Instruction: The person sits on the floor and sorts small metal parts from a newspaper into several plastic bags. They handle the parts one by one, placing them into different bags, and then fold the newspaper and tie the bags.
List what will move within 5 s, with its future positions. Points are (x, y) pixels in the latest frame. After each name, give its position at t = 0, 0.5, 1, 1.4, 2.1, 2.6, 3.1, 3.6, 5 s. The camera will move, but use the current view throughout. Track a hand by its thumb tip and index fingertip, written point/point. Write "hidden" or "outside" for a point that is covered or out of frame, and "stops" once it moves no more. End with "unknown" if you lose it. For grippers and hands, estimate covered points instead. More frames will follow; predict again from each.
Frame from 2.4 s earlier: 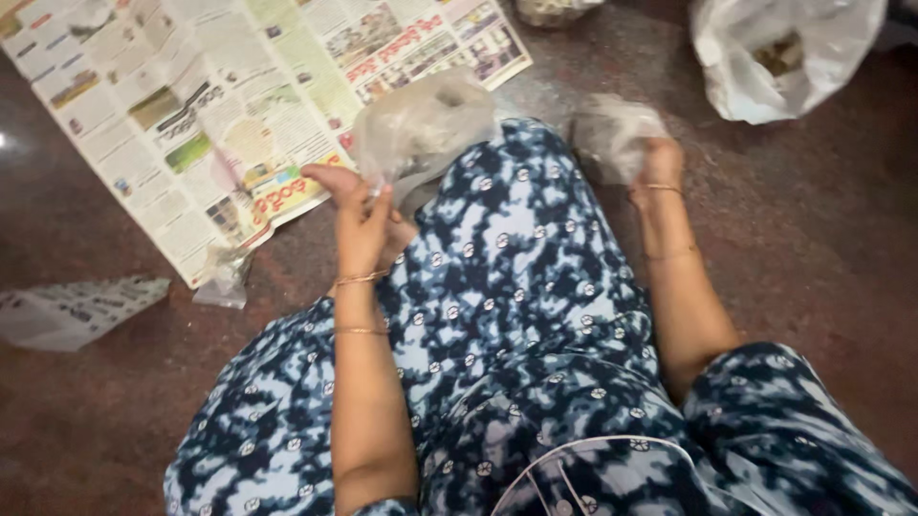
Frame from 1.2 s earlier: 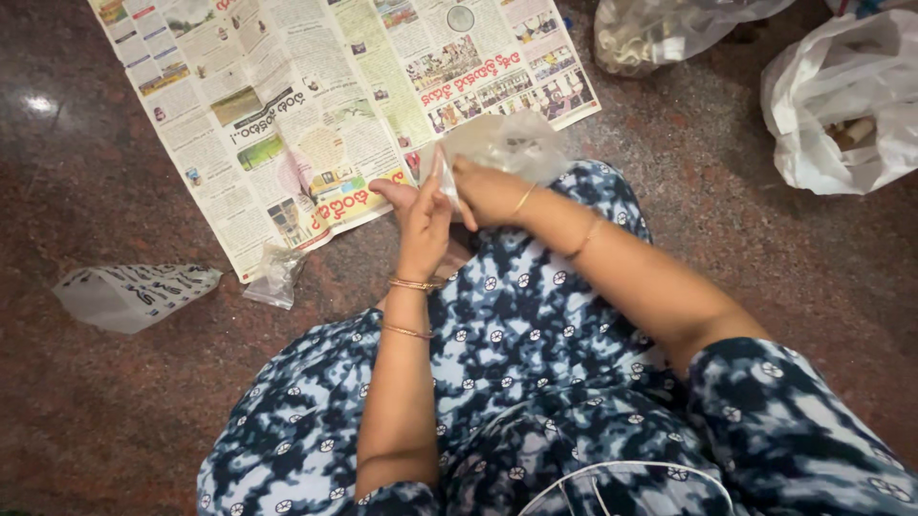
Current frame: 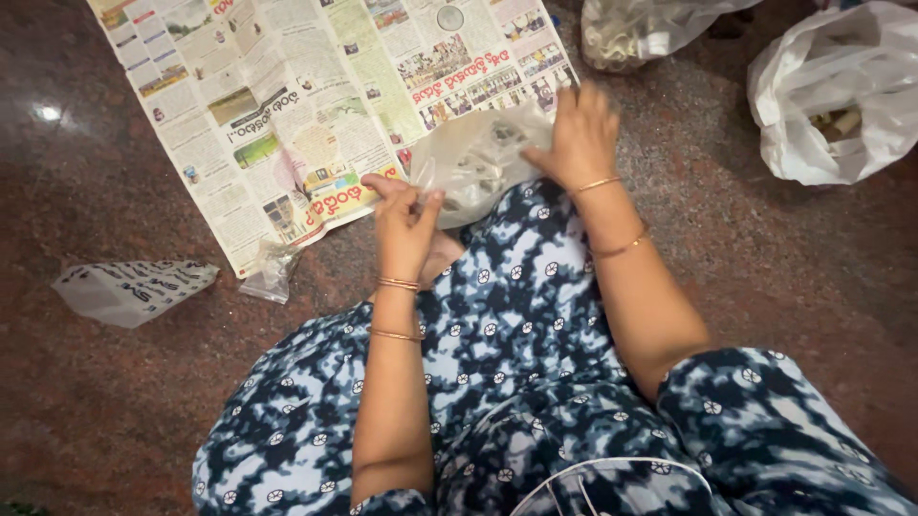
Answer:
translucent knotted bag of parts: (476, 165) (487, 151) (442, 131) (428, 151) (440, 160) (432, 151) (436, 154) (433, 153) (521, 45)
left hand: (436, 193)/(420, 199) (437, 147)/(448, 155) (451, 84)/(460, 100) (443, 148)/(435, 158) (432, 144)/(426, 146) (422, 141)/(419, 140) (408, 132)/(419, 150) (393, 155)/(401, 169) (387, 180)/(383, 173)
right hand: (530, 145)/(563, 93) (535, 116)/(537, 123) (466, 139)/(450, 134) (420, 101)/(423, 97) (416, 126)/(419, 124) (438, 149)/(434, 129) (443, 123)/(444, 117) (448, 117)/(453, 109) (547, 44)/(573, 53)

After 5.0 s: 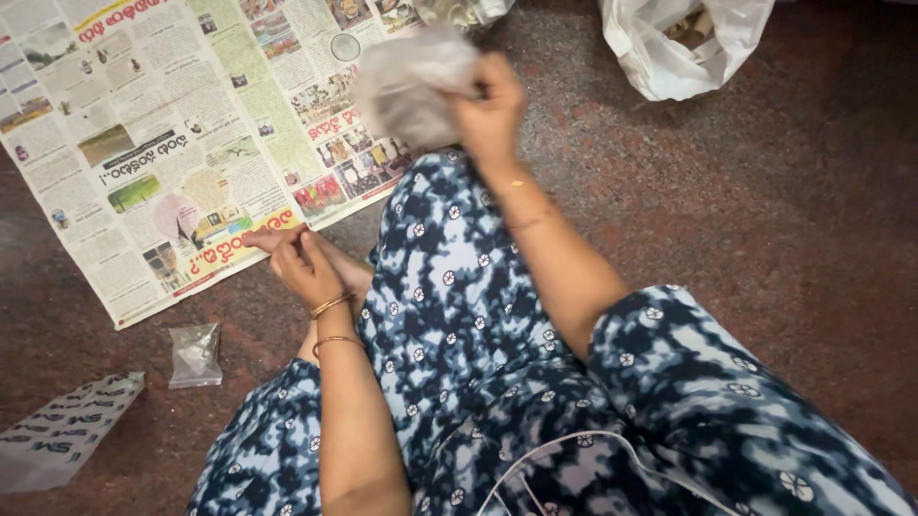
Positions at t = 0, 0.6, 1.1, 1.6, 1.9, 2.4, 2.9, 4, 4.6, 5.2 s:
translucent knotted bag of parts: (413, 89) (571, 154) (571, 154) (571, 154) (571, 154) (571, 154) (571, 154) (571, 154) (571, 154) (592, 189)
white plastic carry bag: (686, 40) (686, 40) (678, 10) (572, 46) (558, 38) (571, 43) (561, 50) (575, 30) (588, 42) (586, 45)
left hand: (309, 238)/(303, 230) (298, 237)/(244, 230) (387, 176)/(361, 151) (506, 96)/(497, 88) (493, 101)/(457, 67) (505, 110)/(475, 67) (500, 116)/(476, 76) (525, 119)/(507, 80) (527, 125)/(511, 75) (532, 121)/(508, 96)
right hand: (440, 84)/(467, 90) (612, 92)/(652, 49) (536, 61)/(563, 27) (599, 69)/(601, 62) (579, 32)/outside (605, 70)/(575, 54) (586, 5)/outside (608, 48)/outside (554, 198)/(589, 143) (626, 182)/(629, 168)

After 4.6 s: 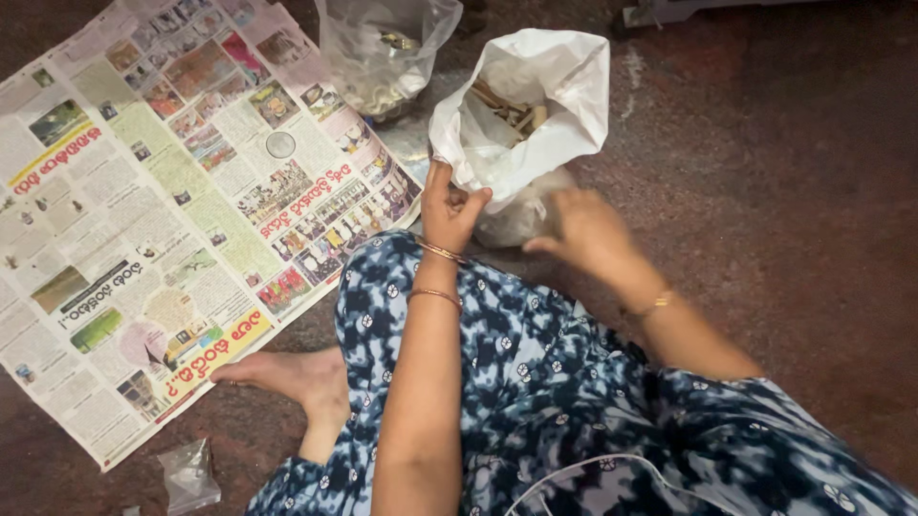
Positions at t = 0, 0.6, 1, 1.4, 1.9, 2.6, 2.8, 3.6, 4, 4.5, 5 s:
translucent knotted bag of parts: (522, 215) (564, 233) (563, 135) (503, 121) (527, 98) (593, 133) (593, 133) hidden hidden hidden hidden
white plastic carry bag: (522, 112) (520, 112) (496, 100) (510, 111) (528, 113) (590, 121) stops
newspaper: (165, 208) (165, 208) (165, 208) (165, 208) (165, 208) (165, 208) (196, 262) (145, 260) (116, 274) (69, 323) (100, 286)
left hand: (486, 193)/(461, 153) (490, 188)/(463, 171) (488, 192)/(467, 164) (479, 193)/(456, 157) (502, 195)/(487, 164) (174, 392)/(141, 398) (169, 405)/(107, 431) (134, 397)/(106, 406) (89, 411)/(31, 448) (69, 460)/outside (0, 405)/outside
right hand: (528, 251)/(548, 196) (594, 221)/(593, 208) (619, 117)/(613, 89) (532, 84)/(544, 76) (507, 131)/(520, 108) (439, 186)/(456, 140) (440, 195)/(463, 158) (418, 200)/(415, 187) (419, 133)/(411, 115) (468, 85)/(455, 131) (440, 50)/(406, 73)

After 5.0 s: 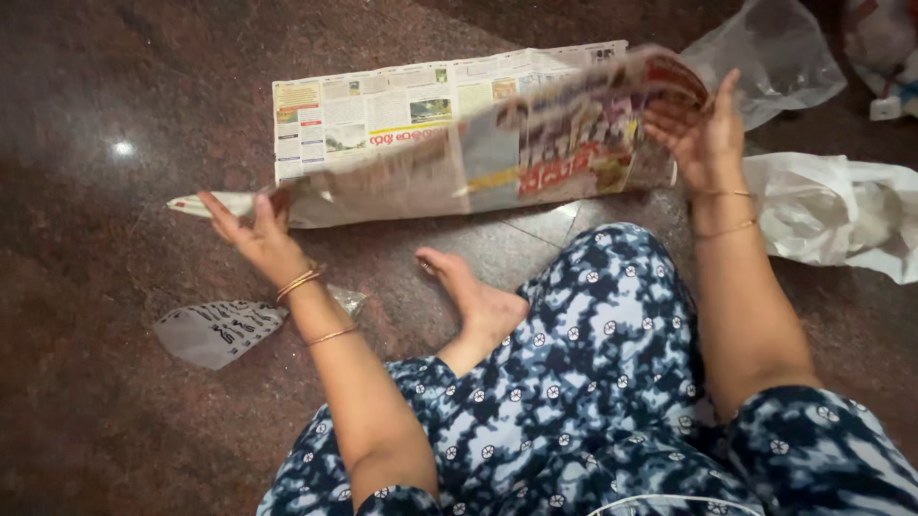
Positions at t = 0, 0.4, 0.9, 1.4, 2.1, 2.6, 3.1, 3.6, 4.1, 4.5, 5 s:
newspaper: (452, 146) (462, 109) (453, 124) (452, 130) (453, 124) (490, 122) (476, 124) (467, 133) (507, 102) (523, 106) (530, 105)
left hand: (259, 199)/(199, 195) (422, 198)/(401, 159) (444, 220)/(434, 191) (392, 202)/(368, 180) (334, 191)/(290, 204) (396, 179)/(349, 168) (360, 194)/(343, 203) (335, 228)/(322, 231) (451, 100)/(435, 87) (627, 144)/(586, 75) (507, 187)/(489, 159)
right hand: (741, 78)/(674, 84) (628, 77)/(652, 60) (605, 176)/(661, 145) (620, 166)/(633, 162) (614, 171)/(617, 162) (631, 164)/(653, 160) (506, 232)/(486, 192) (519, 223)/(490, 195) (512, 232)/(493, 192) (504, 235)/(495, 207) (509, 240)/(508, 224)

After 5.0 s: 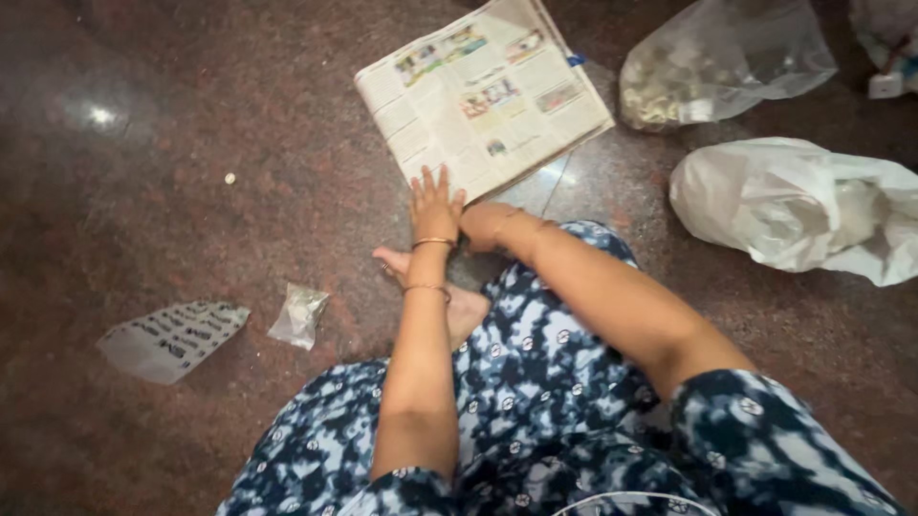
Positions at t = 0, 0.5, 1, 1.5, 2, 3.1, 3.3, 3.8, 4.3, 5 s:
newspaper: (483, 97) (474, 116) (471, 127) (367, 149) stops
small zip pouch of metal parts: (298, 315) (298, 315) (299, 323) (456, 248) (806, 79) hidden hidden hidden hidden hidden
clear open bag of metal parts: (721, 64) (721, 64) (721, 64) (721, 64) (721, 64) (669, 72) (636, 126) (470, 216) (472, 258) (472, 258)
plastic bag with printed logos: (172, 340) (172, 340) (172, 340) (172, 340) (172, 340) (172, 340) (172, 340) (172, 340) (167, 355) (416, 334)
left hand: (462, 192)/(441, 161) (357, 214)/(356, 182) (312, 324)/(278, 310) (440, 217)/(445, 207) (420, 263)/(392, 244) (416, 247)/(398, 240) (405, 245)/(385, 233) (212, 300)/(139, 325) (193, 355)/(180, 371) (375, 346)/(377, 331)
right hand: (465, 252)/(465, 233) (480, 223)/(479, 194) (460, 194)/(461, 179) (470, 242)/(434, 209) (772, 81)/(819, 66) (638, 90)/(644, 109) (575, 108)/(575, 123) (432, 241)/(443, 234) (539, 179)/(540, 174) (428, 344)/(400, 255)

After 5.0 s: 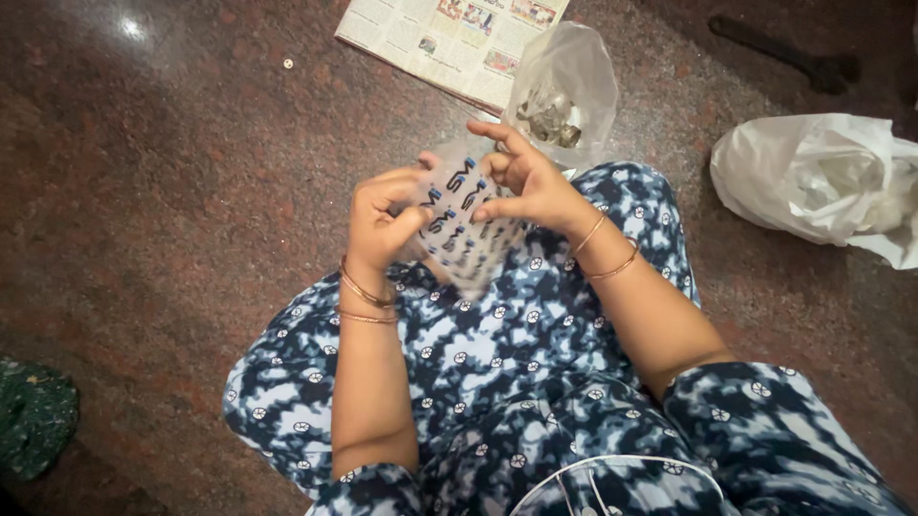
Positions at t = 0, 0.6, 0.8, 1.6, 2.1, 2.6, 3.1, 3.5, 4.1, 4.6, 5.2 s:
clear open bag of metal parts: (562, 96) (562, 96) (562, 96) (562, 96) (562, 96) (562, 96) (562, 96) (562, 96) (519, 154) (547, 123) (512, 137)
plastic bag with printed logos: (463, 215) (468, 183) (464, 173) (489, 215) (480, 221) (589, 124) (504, 78) (509, 133) (508, 154) (527, 104) (496, 138)
left hand: (426, 213)/(430, 199) (469, 186)/(467, 176) (477, 189)/(470, 170) (474, 197)/(453, 153) (475, 200)/(472, 199) (446, 165)/(463, 154) (521, 212)/(520, 176) (539, 236)/(547, 203) (485, 232)/(493, 177) (479, 121)/(485, 115) (455, 178)/(479, 152)
right hand: (478, 218)/(466, 128) (489, 172)/(483, 154) (474, 198)/(473, 167) (495, 202)/(497, 195) (491, 197)/(486, 175) (597, 139)/(616, 135) (505, 100)/(529, 85) (514, 147)/(526, 134) (555, 145)/(570, 118) (647, 87)/(642, 90) (603, 135)/(567, 109)

